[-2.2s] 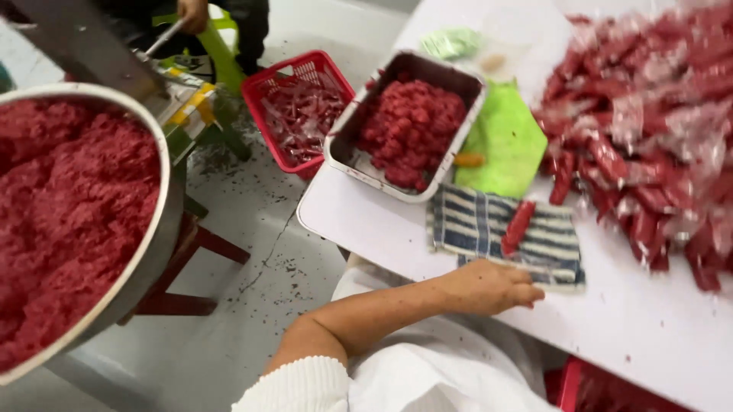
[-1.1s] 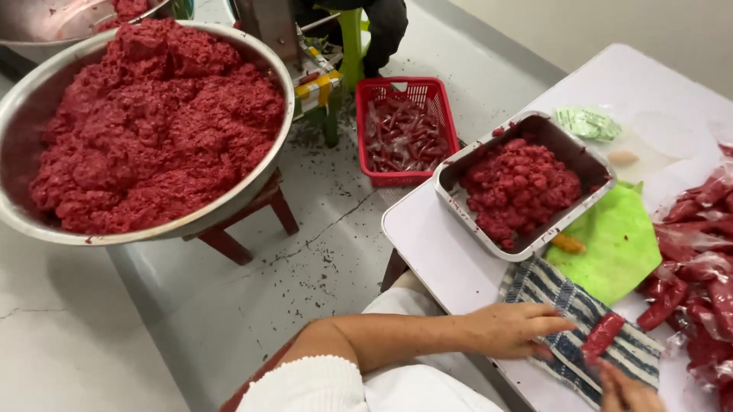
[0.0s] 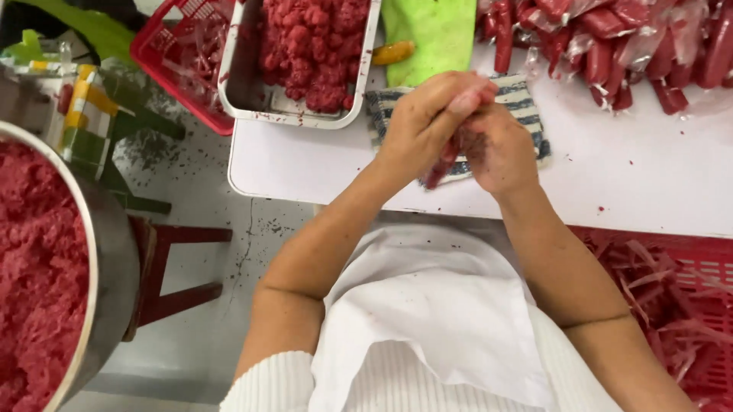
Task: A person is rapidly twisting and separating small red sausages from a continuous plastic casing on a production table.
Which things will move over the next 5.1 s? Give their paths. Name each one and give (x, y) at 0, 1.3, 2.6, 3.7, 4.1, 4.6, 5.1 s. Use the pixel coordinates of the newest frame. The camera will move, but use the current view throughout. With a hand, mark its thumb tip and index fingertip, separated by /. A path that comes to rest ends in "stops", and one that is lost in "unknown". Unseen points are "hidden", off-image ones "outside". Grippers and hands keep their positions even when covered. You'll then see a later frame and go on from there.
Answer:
red sausage in clear casing: (444, 162) (434, 159) (421, 136) (446, 159) (458, 149) hidden hidden
left hand: (470, 100)/(491, 94) (411, 180)/(431, 205) (453, 155)/(453, 161) (457, 175)/(444, 160) (468, 145)/(470, 141) (491, 148)/(512, 142) (496, 73)/(500, 64)
right hand: (451, 131)/(455, 146) (415, 193)/(415, 185) (451, 132)/(452, 129) (449, 166)/(445, 153) (455, 148)/(469, 126) (564, 285)/(574, 286) (524, 182)/(503, 173)

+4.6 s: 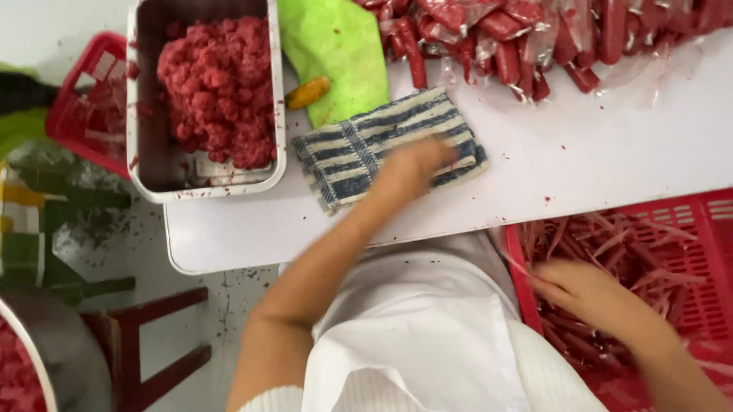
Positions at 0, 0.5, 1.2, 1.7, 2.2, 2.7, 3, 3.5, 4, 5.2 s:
red sausage in clear casing: (413, 57) (411, 72) (382, 184) (362, 228) (397, 280) (367, 147) (380, 159) (387, 188) (400, 197) (399, 183)
left hand: (430, 168)/(448, 159) (415, 96)/(416, 87) (377, 132)/(396, 148) (322, 204)/(353, 208) (384, 259)/(394, 252) (388, 175)/(397, 187) (387, 185)/(387, 198) (389, 174)/(386, 190) (413, 211)/(397, 192) (398, 187)/(397, 173)
right hand: (532, 288)/(543, 284) (467, 200)/(448, 192) (397, 177)/(397, 184) (372, 212)/(381, 210) (427, 266)/(421, 261) (389, 169)/(390, 169) (401, 175)/(397, 188) (411, 190)/(403, 192) (421, 194)/(406, 193) (386, 185)/(403, 153)

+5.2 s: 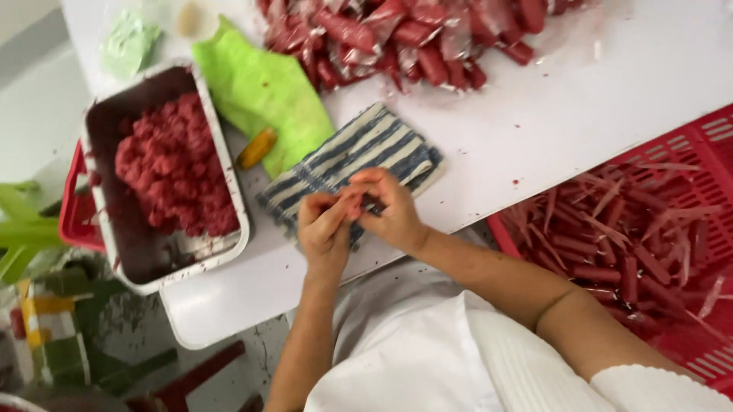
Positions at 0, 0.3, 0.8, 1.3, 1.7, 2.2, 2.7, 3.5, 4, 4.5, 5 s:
red sausage in clear casing: (357, 206) (353, 241) hidden hidden hidden hidden hidden hidden hidden hidden hidden
red sausage in clear casing: (346, 30) (346, 30) (346, 30) outside (339, 174) (331, 220) (380, 183) (404, 132) (390, 145) (377, 167) (329, 214)
small yellow pricking tool: (257, 149) (257, 149) (257, 149) (257, 149) (257, 149) (257, 149) (289, 158) (358, 179) (353, 175) (282, 184) (282, 184)
left hand: (357, 210)/(353, 198) (356, 247)/(364, 248) (338, 73)/(337, 16) outside (320, 91)/(325, 93) (305, 105)/(279, 129) (298, 116)/(292, 117) (356, 189)/(346, 174) (346, 185)/(342, 166) (372, 151)/(377, 133) (322, 205)/(333, 200)
right hand: (348, 210)/(355, 176) (358, 242)/(332, 217) (593, 279)/(593, 229) (417, 109)/(410, 84) (345, 129)/(333, 133) (336, 184)/(332, 191) (387, 137)/(393, 141) (427, 97)/(433, 97) (417, 105)/(422, 108) (390, 142)/(392, 129) (342, 200)/(347, 218)

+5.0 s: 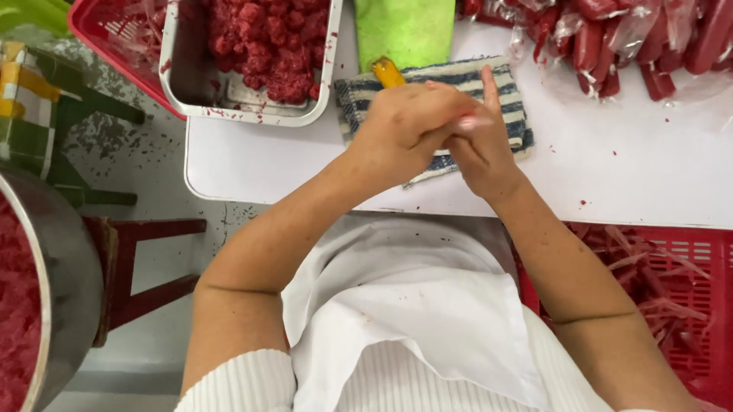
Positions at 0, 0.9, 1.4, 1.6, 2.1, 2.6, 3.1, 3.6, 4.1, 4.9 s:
red sausage in clear casing: (456, 128) (393, 168) (436, 260) (413, 217) (429, 107) (441, 154) (445, 150) (461, 136) hidden hidden
left hand: (455, 115)/(470, 115) (366, 172)/(392, 185) (402, 235)/(397, 238) (429, 194)/(431, 190) (445, 145)/(443, 163) (426, 154)/(432, 156) (452, 170)/(441, 143) (464, 135)/(468, 123) (539, 105)/(572, 106) (437, 173)/(449, 128)
right hand: (451, 127)/(439, 148) (387, 170)/(395, 172) (437, 256)/(424, 264) (453, 200)/(450, 196) (448, 134)/(447, 135) (459, 155)/(443, 168) (450, 163)/(443, 149) (452, 134)/(478, 110) (559, 245)/(547, 242) (554, 76)/(526, 93)

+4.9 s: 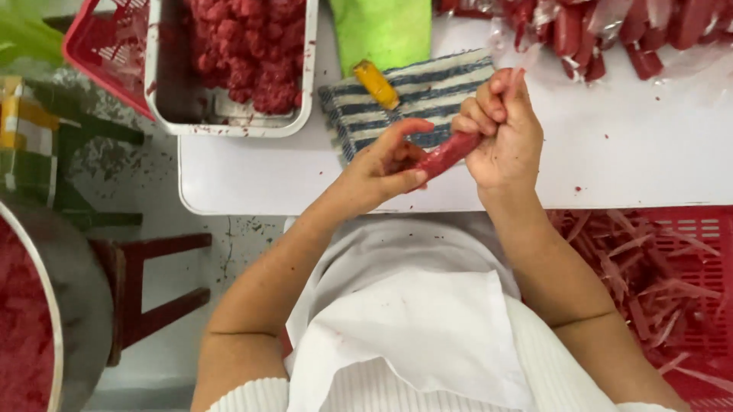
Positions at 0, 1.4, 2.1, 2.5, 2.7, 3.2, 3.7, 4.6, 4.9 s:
red sausage in clear casing: (447, 154) (462, 127) (473, 136) (476, 135) (477, 128) (454, 152) (451, 161) (439, 167) (428, 177)
small yellow pricking tool: (376, 85) (376, 85) (424, 135) (434, 135) (394, 89) (377, 52) stops
left hand: (419, 172)/(428, 125) (354, 94)/(376, 56) (393, 136)/(413, 120) (405, 133)/(427, 118) (397, 104)/(409, 63) (480, 102)/(483, 46) (451, 169)/(436, 167) (441, 177)/(428, 192) (433, 184)/(422, 192)
right hand: (524, 65)/(499, 85) (541, 82)/(517, 80) (542, 83)/(520, 100) (546, 80)/(522, 97) (565, 69)/(544, 83) (506, 88)/(492, 109) (543, 123)/(541, 79) (525, 129)/(508, 132) (439, 172)/(425, 140)

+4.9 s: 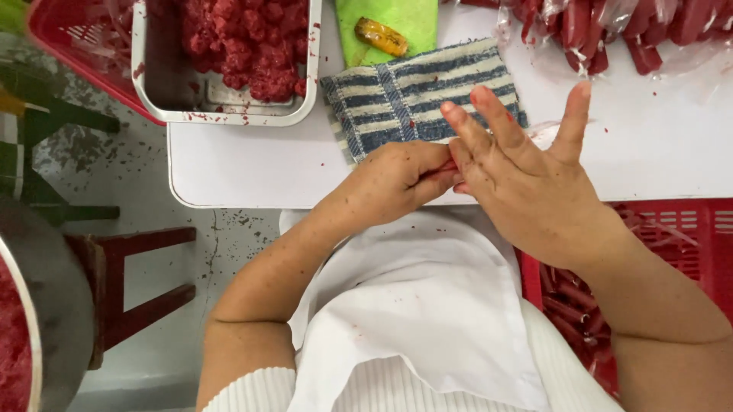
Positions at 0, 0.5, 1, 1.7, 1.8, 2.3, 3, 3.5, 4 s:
red sausage in clear casing: (444, 167) (415, 201) (357, 208) (315, 209) (342, 202) (463, 111) (456, 137) (431, 236) (432, 88)
left hand: (450, 174)/(438, 183) (424, 212)/(405, 215) (365, 208)/(342, 214) (336, 173)/(342, 197) (368, 174)/(369, 174) (484, 83)/(503, 78) (360, 121)/(373, 94) (414, 199)/(424, 202) (445, 129)/(453, 135)
right hand: (456, 162)/(442, 128) (438, 173)/(467, 191) (392, 170)/(414, 153) (339, 150)/(313, 120) (370, 138)/(353, 169) (464, 104)/(457, 105) (440, 139)/(440, 147) (455, 229)/(447, 225) (448, 113)/(448, 114)

